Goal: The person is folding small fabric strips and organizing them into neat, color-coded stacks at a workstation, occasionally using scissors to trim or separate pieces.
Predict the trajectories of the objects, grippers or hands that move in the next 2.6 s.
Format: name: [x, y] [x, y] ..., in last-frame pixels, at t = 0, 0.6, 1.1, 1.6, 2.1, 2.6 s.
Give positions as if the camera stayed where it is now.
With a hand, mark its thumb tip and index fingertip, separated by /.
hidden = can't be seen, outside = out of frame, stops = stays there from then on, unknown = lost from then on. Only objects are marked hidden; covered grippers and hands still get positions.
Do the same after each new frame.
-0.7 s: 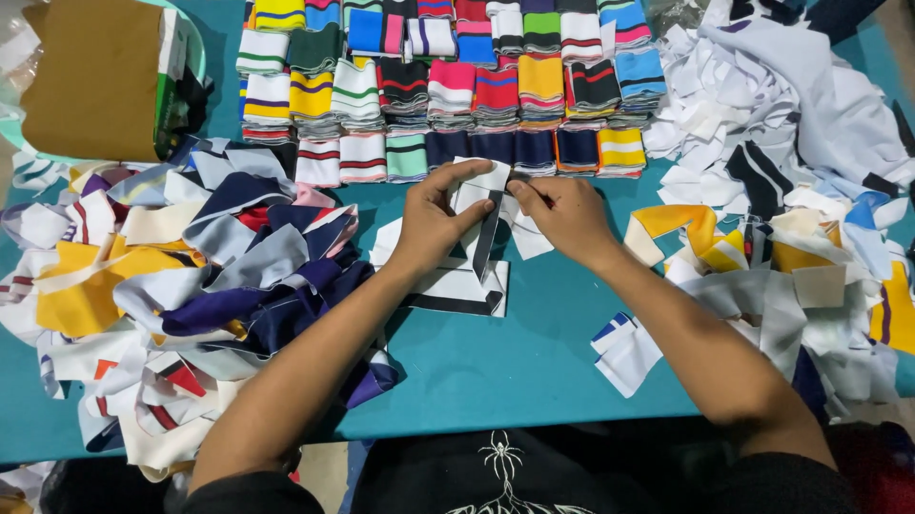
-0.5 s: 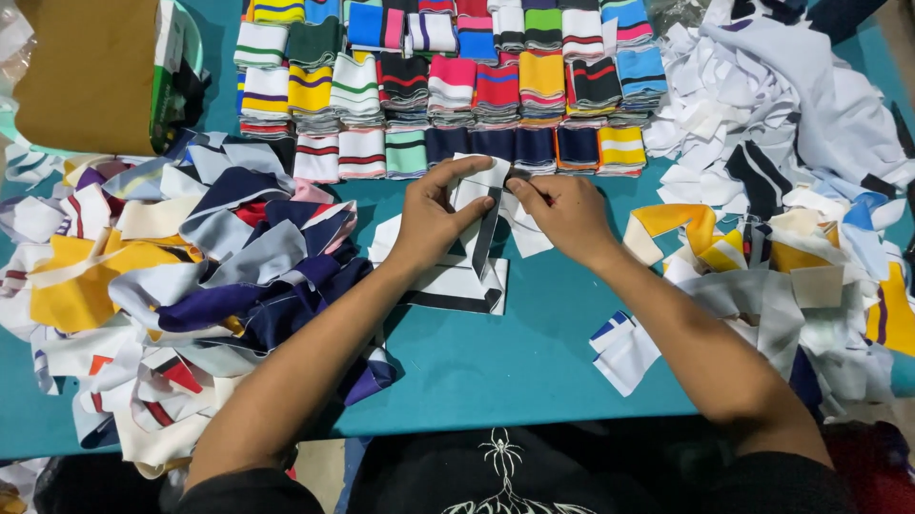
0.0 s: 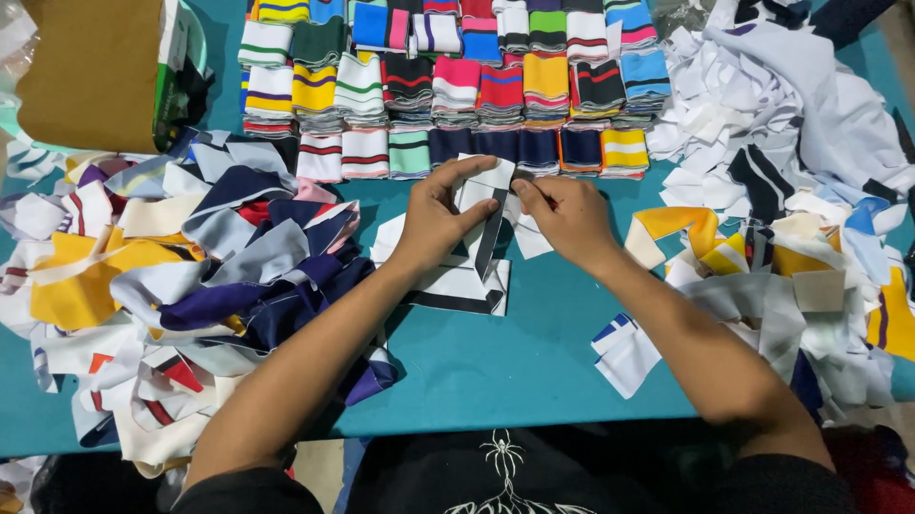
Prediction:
left hand: [500, 204]/[494, 159] [505, 211]/[501, 164] [503, 209]/[500, 161] [508, 216]/[503, 165] stops

